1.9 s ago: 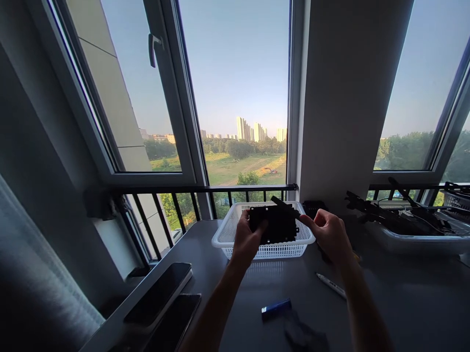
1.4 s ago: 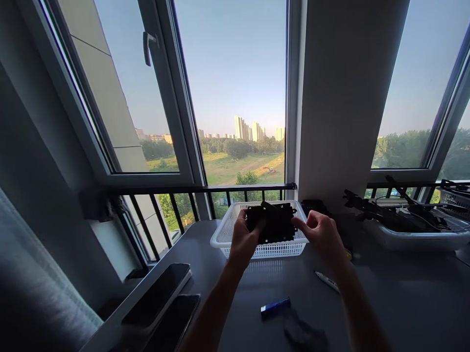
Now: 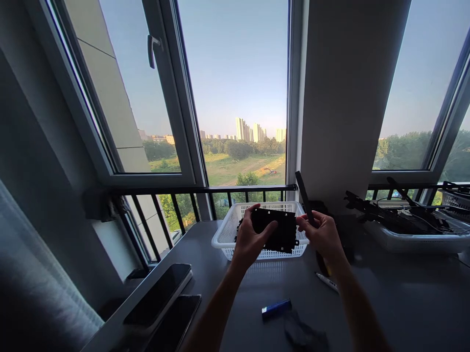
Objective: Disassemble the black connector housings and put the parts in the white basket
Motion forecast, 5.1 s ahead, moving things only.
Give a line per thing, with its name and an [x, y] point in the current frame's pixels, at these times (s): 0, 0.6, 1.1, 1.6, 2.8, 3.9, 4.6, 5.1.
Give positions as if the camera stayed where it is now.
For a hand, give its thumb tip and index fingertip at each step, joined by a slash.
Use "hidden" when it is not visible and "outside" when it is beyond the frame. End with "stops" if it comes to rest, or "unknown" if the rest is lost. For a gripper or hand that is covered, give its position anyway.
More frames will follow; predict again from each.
black connector housing: [275, 230] [269, 218] [283, 233] [274, 227] [274, 227] [272, 228] [274, 228] [271, 225]
flat file with yellow-black handle: [311, 218] [306, 228] [308, 222] [287, 233] [287, 232] [288, 231] [294, 225] [306, 223]
left hand: [273, 223]/[261, 206] [254, 212]/[248, 208] [285, 231]/[279, 217] [278, 226]/[268, 216] [278, 225]/[267, 216] [279, 227]/[270, 217] [275, 227]/[268, 216] [275, 225]/[266, 214]
right hand: [295, 218]/[298, 223] [289, 225]/[292, 214] [293, 217]/[293, 217] [282, 225]/[287, 243] [282, 226]/[288, 244] [282, 228]/[289, 244] [288, 222]/[294, 239] [297, 213]/[298, 229]

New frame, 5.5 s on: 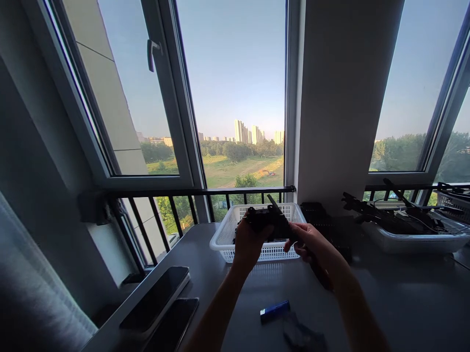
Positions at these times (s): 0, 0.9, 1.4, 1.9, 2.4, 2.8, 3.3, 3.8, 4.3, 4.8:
black connector housing: [269, 223] [271, 216] [274, 208] [265, 210] [262, 210] [266, 217] [265, 217] [263, 217] [282, 219] [286, 222]
flat file with yellow-black handle: [297, 238] [307, 222] [293, 230] [294, 231] [296, 230] [306, 227] [307, 228] [314, 226] [307, 219] [303, 234]
left hand: [274, 225]/[262, 214] [263, 215]/[261, 210] [265, 221]/[258, 206] [260, 215]/[251, 210] [260, 213]/[253, 208] [262, 216]/[252, 210] [261, 216]/[251, 210] [259, 215]/[250, 210] [278, 223]/[268, 219] [297, 241]/[294, 235]
right hand: [287, 223]/[281, 230] [297, 217]/[296, 222] [285, 227]/[303, 243] [284, 229]/[300, 244] [289, 227]/[303, 243] [300, 224]/[311, 240] [303, 226]/[312, 239] [307, 224]/[317, 237] [296, 217]/[302, 216] [288, 218]/[289, 215]

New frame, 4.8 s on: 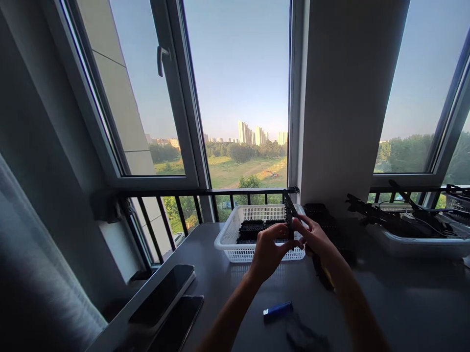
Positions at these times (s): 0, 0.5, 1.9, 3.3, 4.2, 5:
black connector housing: [289, 223] [285, 235] [262, 230] [264, 230] [281, 233] [291, 224]
flat file with yellow-black handle: [306, 235] [299, 239] [304, 236] [303, 235] [307, 234] [328, 229]
left hand: [300, 242]/[298, 236] [287, 237]/[267, 208] [267, 230]/[256, 224] [270, 230]/[257, 225] [289, 238]/[277, 234] [289, 238]/[276, 211]
right hand: [292, 219]/[292, 216] [288, 238]/[282, 225] [295, 231]/[314, 242] [295, 231]/[316, 242] [288, 237]/[298, 236] [307, 217]/[310, 209]

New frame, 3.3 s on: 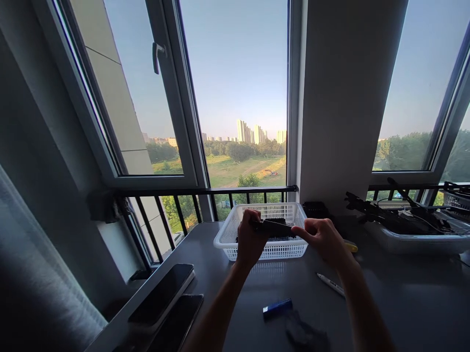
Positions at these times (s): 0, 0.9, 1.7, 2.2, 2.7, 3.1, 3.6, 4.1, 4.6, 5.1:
black connector housing: [263, 228] [280, 231] [290, 223] [277, 221] [270, 218] [274, 220] [273, 226] stops
flat file with yellow-black handle: [303, 233] [306, 232] [327, 226] [314, 222] [322, 215] [313, 229] [313, 230] [312, 230] [317, 231] [323, 231]
left hand: [269, 229]/[256, 223] [288, 237]/[276, 232] [289, 236]/[275, 209] [274, 223]/[263, 208] [267, 222]/[263, 213] [271, 225]/[269, 217] [275, 229]/[275, 223] stops
right hand: [294, 229]/[315, 240] [287, 235]/[297, 234] [306, 215]/[309, 207] [309, 209]/[308, 216] [317, 212]/[316, 222] [301, 224]/[310, 237] [300, 226]/[311, 240] [301, 226]/[315, 241] [304, 227]/[317, 241] [310, 228]/[323, 240]

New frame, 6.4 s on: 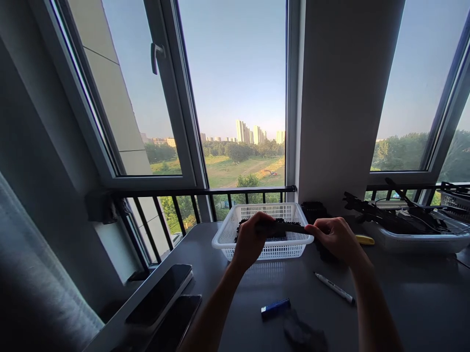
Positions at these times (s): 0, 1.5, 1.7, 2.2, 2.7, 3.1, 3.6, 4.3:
black connector housing: [275, 228] [276, 217] [274, 217] [261, 218] [257, 220] [248, 240] [255, 263] [257, 270]
flat file with yellow-black handle: [319, 232] [309, 222] [304, 222] [305, 224] [311, 259] [308, 292] [315, 298] [316, 303]
left hand: [275, 230]/[274, 224] [271, 216]/[262, 209] [269, 213]/[265, 210] [254, 211]/[261, 212] [249, 215]/[255, 210] [237, 231]/[251, 225] [245, 254]/[257, 255] [245, 270]/[254, 259]
right hand: [304, 228]/[318, 242] [287, 224]/[297, 228] [282, 228]/[292, 230] [286, 224]/[293, 224] [298, 253]/[301, 252] [292, 282]/[293, 284] [299, 287]/[297, 286] [293, 344]/[292, 332]

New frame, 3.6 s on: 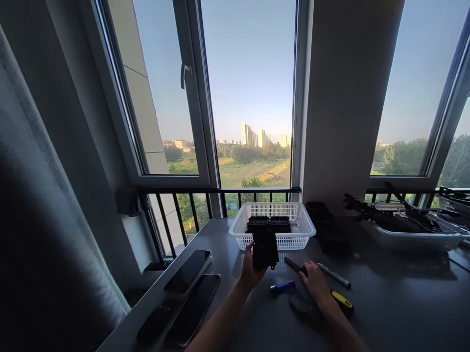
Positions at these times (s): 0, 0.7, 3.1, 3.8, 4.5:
black connector housing: [265, 248] [267, 253] [280, 211] [286, 214] [282, 210]
small dark cloth: [302, 308] [300, 306] [313, 205] [302, 205] [297, 209]
left hand: [257, 241]/[267, 242] [258, 252]/[264, 245] [268, 197]/[278, 199] [275, 200]/[289, 203] [273, 198]/[283, 198]
right hand: [302, 273]/[300, 273] [296, 312]/[295, 303] [314, 208]/[308, 197] [304, 212]/[298, 197] [300, 218]/[290, 204]

